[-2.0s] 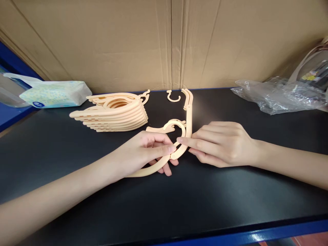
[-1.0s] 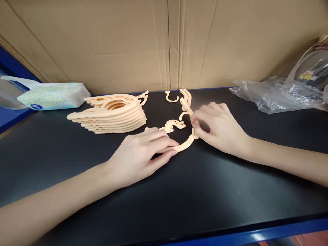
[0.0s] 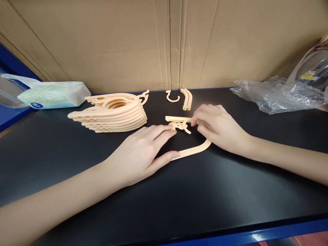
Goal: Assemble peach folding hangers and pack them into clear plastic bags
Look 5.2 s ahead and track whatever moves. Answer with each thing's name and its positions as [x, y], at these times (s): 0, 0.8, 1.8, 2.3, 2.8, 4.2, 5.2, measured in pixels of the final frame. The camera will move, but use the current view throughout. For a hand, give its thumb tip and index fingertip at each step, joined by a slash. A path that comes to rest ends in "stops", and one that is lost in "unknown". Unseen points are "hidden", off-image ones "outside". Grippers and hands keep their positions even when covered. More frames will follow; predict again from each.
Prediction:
peach folding hanger with hook: [206, 144] [207, 142] [214, 116] [219, 115] [213, 118] [217, 114] [212, 120]
small peach hanger clip piece: [173, 128] [173, 128] [160, 139] [161, 136] [164, 129] [170, 143] [170, 145]
left hand: [179, 152]/[175, 133] [180, 151]/[170, 137] [165, 139]/[165, 137] [166, 136]/[167, 141] [159, 133]/[166, 129] [178, 150]/[170, 145] [175, 147]/[163, 146]
right hand: [201, 123]/[195, 128] [203, 122]/[198, 125] [189, 149]/[194, 147] [191, 139]/[185, 137] [191, 141]/[182, 139] [190, 146]/[187, 141] [189, 146]/[188, 147]

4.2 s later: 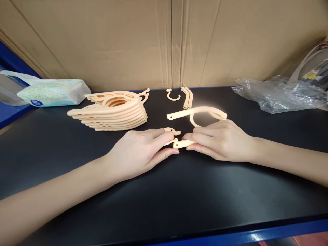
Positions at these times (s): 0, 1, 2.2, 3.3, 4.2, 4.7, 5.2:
peach folding hanger with hook: [218, 113] [213, 119] [215, 116] [214, 117] [214, 116] [218, 115] [218, 114]
small peach hanger clip piece: [170, 142] [170, 144] [167, 145] [169, 149] stops
left hand: [178, 149]/[170, 144] [175, 146]/[163, 144] [177, 149]/[165, 146] [176, 149]/[161, 151] [172, 148]/[163, 151] [173, 148]/[165, 151] [175, 148]/[170, 151]

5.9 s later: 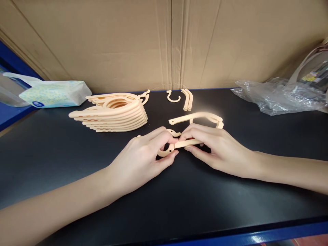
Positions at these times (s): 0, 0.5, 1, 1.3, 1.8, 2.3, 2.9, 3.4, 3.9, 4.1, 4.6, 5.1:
small peach hanger clip piece: [165, 152] [173, 152] [180, 147] [179, 149] [179, 143] [162, 155] [161, 154] [166, 132] [171, 143] [172, 146] [173, 147] [171, 152]
left hand: [173, 150]/[176, 147] [175, 151]/[175, 148] [181, 154]/[179, 146] [181, 153]/[177, 150] [175, 145]/[173, 148] [178, 150]/[174, 156] [178, 149]/[174, 155] [170, 135]/[168, 145] [167, 146]/[170, 153] [167, 149]/[167, 159] [166, 150]/[166, 161] [185, 155]/[165, 158]
right hand: [188, 146]/[181, 146] [181, 149]/[186, 149] [182, 148]/[186, 148] [182, 149]/[187, 149] [182, 155]/[185, 152] [186, 152]/[185, 150] [187, 149]/[187, 150] [186, 144]/[189, 146] [187, 148]/[189, 149] [187, 150]/[189, 148] [187, 150]/[187, 148] [186, 154]/[188, 152]

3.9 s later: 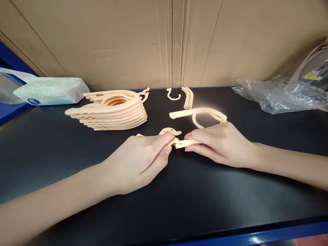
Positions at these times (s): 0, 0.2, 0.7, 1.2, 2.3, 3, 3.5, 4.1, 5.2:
peach folding hanger with hook: [218, 115] [218, 115] [217, 115] [218, 116] [216, 120] [216, 120] [216, 120] [212, 115] [210, 147]
small peach hanger clip piece: [172, 142] [172, 145] [173, 146] [171, 151] hidden hidden hidden hidden [129, 148]
left hand: [168, 145]/[171, 152] [167, 148]/[167, 158] [166, 149]/[166, 160] [186, 154]/[165, 157] [177, 149]/[160, 151] [174, 150]/[160, 156] [173, 151]/[161, 158] [175, 151]/[166, 154] [186, 195]/[170, 175]
right hand: [188, 147]/[190, 148] [187, 149]/[189, 147] [188, 149]/[188, 147] [187, 153]/[189, 151] [188, 152]/[188, 151] [186, 153]/[191, 152] [186, 152]/[191, 150] [191, 148]/[189, 142] [192, 126]/[186, 131]

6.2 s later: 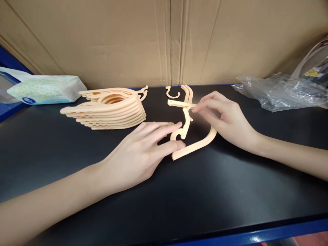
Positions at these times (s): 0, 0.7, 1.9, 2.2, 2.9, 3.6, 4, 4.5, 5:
peach folding hanger with hook: [211, 135] [208, 136] [202, 150] [205, 164] [184, 173] [158, 163] [148, 161] [157, 159] [169, 146]
small peach hanger clip piece: [183, 131] [186, 142] [174, 139] [174, 142] [166, 139] [169, 130] [165, 130] [165, 130] hidden
small peach hanger clip piece: [162, 130] [162, 130] [162, 130] [162, 130] [175, 124] [205, 146] [209, 152] [211, 133] [195, 127]
left hand: [162, 144]/[180, 147] [177, 160]/[177, 154] [168, 148]/[177, 148] [165, 151]/[183, 145] [174, 155]/[171, 160] [154, 141]/[170, 143] [150, 135]/[170, 134] [176, 159]/[175, 147] [173, 150]/[170, 153]
right hand: [201, 110]/[192, 114] [198, 112]/[193, 109] [195, 131]/[189, 127] [193, 137]/[189, 136] [198, 126]/[185, 131] [190, 146]/[193, 147] [197, 146]/[198, 154] [193, 135]/[195, 135] [192, 131]/[185, 130]

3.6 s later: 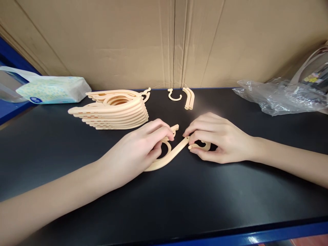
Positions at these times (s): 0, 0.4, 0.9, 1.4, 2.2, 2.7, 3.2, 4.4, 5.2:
peach folding hanger with hook: [160, 163] [150, 161] [159, 159] [171, 146] [171, 147] [176, 145] [177, 144] [176, 146] [177, 148]
small peach hanger clip piece: [206, 147] [210, 153] [212, 135] [196, 129] [199, 134] [199, 135] [200, 134] [198, 136] [197, 141]
left hand: [157, 141]/[172, 144] [153, 135]/[172, 135] [177, 159]/[176, 147] [175, 150]/[171, 153] [176, 149]/[168, 152] [175, 150]/[169, 156] [175, 150]/[171, 154] [175, 150]/[170, 156] [175, 153]/[169, 158]
right hand: [192, 147]/[194, 149] [198, 147]/[199, 155] [195, 137]/[197, 136] [194, 133]/[187, 131] [193, 140]/[204, 146] [192, 142]/[203, 146] [192, 140]/[202, 144] [194, 141]/[202, 146] [194, 143]/[204, 146]

